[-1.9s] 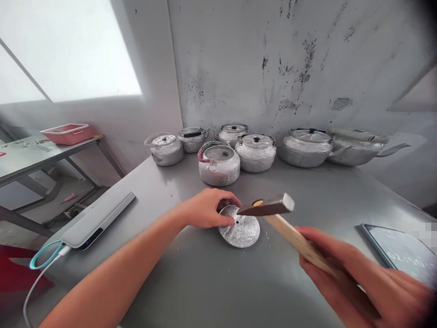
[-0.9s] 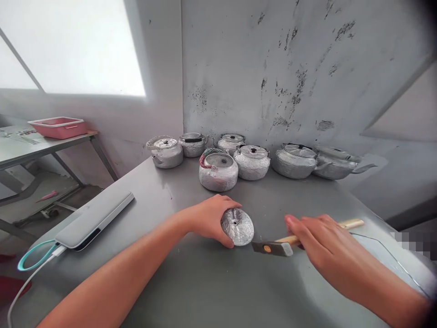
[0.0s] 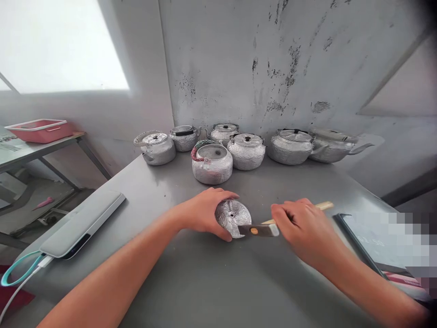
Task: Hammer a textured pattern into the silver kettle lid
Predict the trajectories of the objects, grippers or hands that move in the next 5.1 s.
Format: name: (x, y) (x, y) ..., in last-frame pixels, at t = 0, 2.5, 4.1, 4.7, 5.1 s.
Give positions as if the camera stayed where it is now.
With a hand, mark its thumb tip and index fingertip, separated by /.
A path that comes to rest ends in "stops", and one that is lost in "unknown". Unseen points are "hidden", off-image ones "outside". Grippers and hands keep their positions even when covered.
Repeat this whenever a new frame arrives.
wooden-handled hammer: (274, 223) (272, 211) hidden hidden (285, 251)
round silver kettle lid: (233, 218) (235, 212) (237, 216) (230, 219) (228, 228)
left hand: (234, 244)/(241, 200) (238, 234)/(243, 197) (221, 221)/(243, 199) (221, 210)/(229, 205) (223, 190)/(228, 190)
right hand: (273, 211)/(286, 233) (279, 225)/(272, 224) unknown

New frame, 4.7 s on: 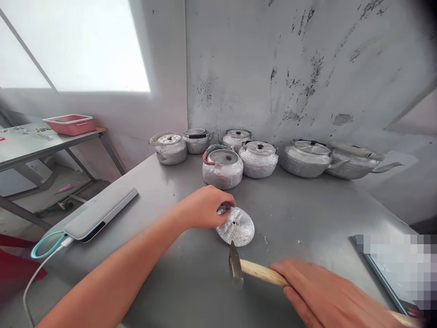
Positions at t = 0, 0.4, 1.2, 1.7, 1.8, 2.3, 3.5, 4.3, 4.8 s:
wooden-handled hammer: hidden (291, 267) (272, 251) (270, 255) (278, 254) (276, 255) (274, 247) (279, 241) (262, 241)
round silver kettle lid: (236, 226) (233, 234) (234, 236) (234, 235) (233, 236) (233, 235) (232, 235) (229, 233) (229, 233)
left hand: (228, 215)/(236, 212) (231, 196)/(236, 196) (235, 201)/(236, 206) (233, 201)/(233, 207) (233, 201)/(232, 206) (231, 201)/(230, 205) (230, 203)/(231, 205) (234, 195)/(229, 202) (234, 235)/(216, 218)

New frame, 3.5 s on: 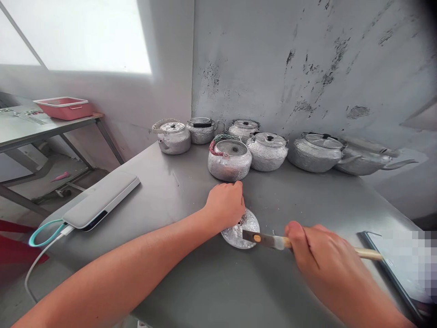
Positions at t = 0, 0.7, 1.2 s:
wooden-handled hammer: (287, 242) (293, 236) (274, 235)
left hand: (237, 196)/(239, 198) (243, 188)/(238, 195) (245, 229)/(225, 211)
right hand: (284, 228)/(306, 262) (291, 216)/(311, 253) (273, 220)/(291, 251)

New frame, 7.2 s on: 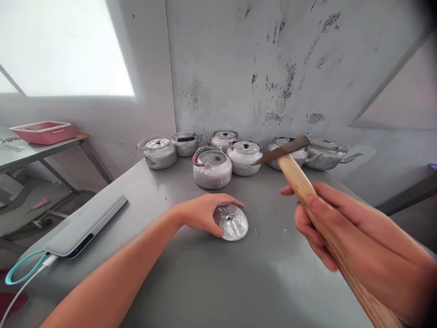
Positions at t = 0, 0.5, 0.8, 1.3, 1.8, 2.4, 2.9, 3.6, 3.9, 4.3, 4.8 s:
wooden-handled hammer: (313, 206) (299, 198) (309, 197) (325, 185) (332, 182) (305, 208) (293, 210) (267, 230) (264, 229) (265, 224) (263, 230)
round silver kettle lid: (231, 221) (232, 212) (237, 200) (236, 198) (239, 213) (232, 208) (229, 211) stops
left hand: (227, 239)/(247, 209) (229, 231)/(242, 197) (232, 218)/(246, 182) (229, 183)/(240, 191) (236, 188)/(237, 204) (234, 204)/(235, 203) (233, 204)/(232, 201) (240, 230)/(232, 193) (239, 229)/(230, 195) (239, 228)/(231, 195) (240, 229)/(233, 198)
right hand: (305, 202)/(288, 214) (283, 199)/(273, 190) (296, 197)/(285, 186) (316, 189)/(303, 178) (324, 187)/(313, 176) (296, 207)/(295, 214) (284, 211)/(276, 206) (259, 223)/(255, 232) (260, 221)/(263, 241) (260, 220)/(264, 241) (256, 221)/(258, 240)

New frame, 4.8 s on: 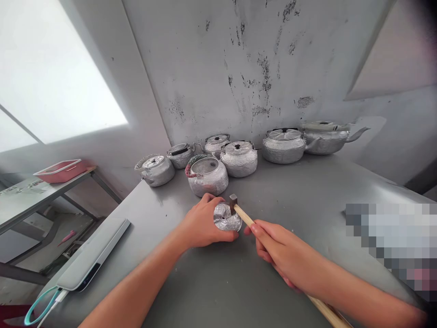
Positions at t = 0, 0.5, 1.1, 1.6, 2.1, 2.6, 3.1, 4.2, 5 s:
wooden-handled hammer: (261, 233) (262, 234) (261, 226) (288, 220) (279, 227) (281, 226) (280, 227) (282, 228) (289, 226)
round silver kettle lid: (227, 219) (229, 219) (229, 219) (232, 211) (238, 220) (240, 216) (239, 216) (242, 216) (241, 207)
left hand: (239, 236)/(229, 203) (240, 241)/(227, 203) (240, 241)/(228, 200) (238, 237)/(238, 190) (248, 239)/(241, 188) (242, 217)/(245, 210) (244, 216)/(248, 205) (240, 209)/(246, 210) (228, 216)/(230, 183)
right hand: (253, 224)/(258, 245) (254, 224)/(251, 237) (257, 219)/(254, 240) (266, 203)/(264, 211) (252, 221)/(252, 217) (256, 222)/(254, 214) (255, 225)/(255, 218) (260, 224)/(256, 219) (255, 209)/(258, 206)

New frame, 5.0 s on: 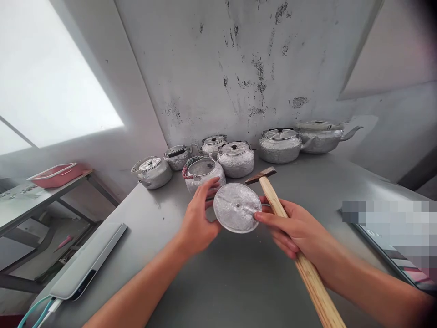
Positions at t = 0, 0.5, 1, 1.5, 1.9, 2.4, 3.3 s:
round silver kettle lid: (238, 208) (235, 211) (234, 216) (236, 214) (236, 214) (235, 215) (234, 220)
left hand: (225, 218)/(226, 184) (232, 208)/(237, 202) (239, 222)/(245, 209) (239, 223)/(243, 205) (238, 219)/(242, 208) (238, 222)/(243, 213) (242, 228)/(239, 205)

